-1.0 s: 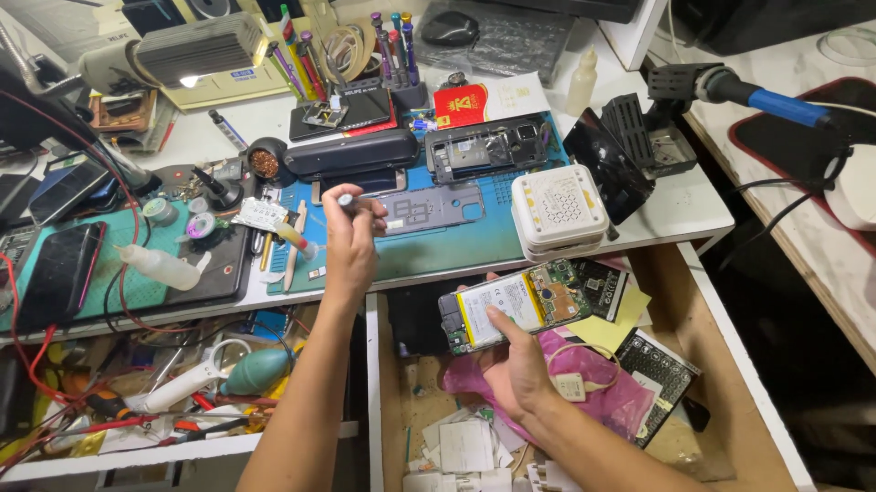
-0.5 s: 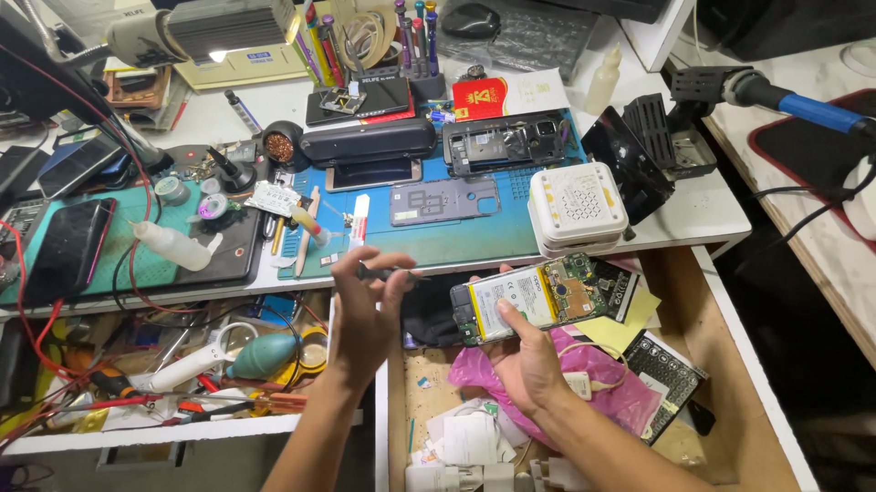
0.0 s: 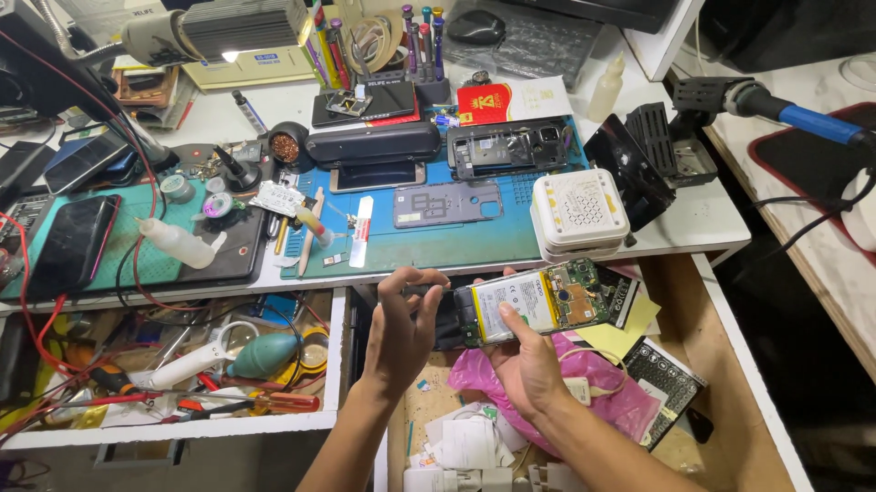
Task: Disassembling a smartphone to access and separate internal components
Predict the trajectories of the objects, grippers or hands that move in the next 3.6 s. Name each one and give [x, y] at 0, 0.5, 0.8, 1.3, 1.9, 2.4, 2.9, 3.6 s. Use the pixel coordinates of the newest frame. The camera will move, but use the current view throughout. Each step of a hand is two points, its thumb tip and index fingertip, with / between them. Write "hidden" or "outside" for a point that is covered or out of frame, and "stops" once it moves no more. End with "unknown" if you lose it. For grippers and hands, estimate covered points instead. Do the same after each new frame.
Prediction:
small precision screwdriver: [422, 288] [421, 288] [420, 288] [421, 288] hidden hidden [438, 282] hidden
left hand: [435, 294]/[419, 279] [438, 293]/[420, 279] [436, 292]/[418, 279] [437, 292]/[419, 280] [447, 308]/[466, 292] [458, 296]/[469, 295] [458, 286]/[438, 275] [440, 299]/[437, 297]
right hand: [500, 309]/[511, 272] [500, 308]/[510, 272] [501, 309]/[511, 271] [501, 309]/[513, 273] [501, 309]/[495, 299] [505, 308]/[500, 293] [505, 308]/[511, 275] [497, 311]/[499, 295]

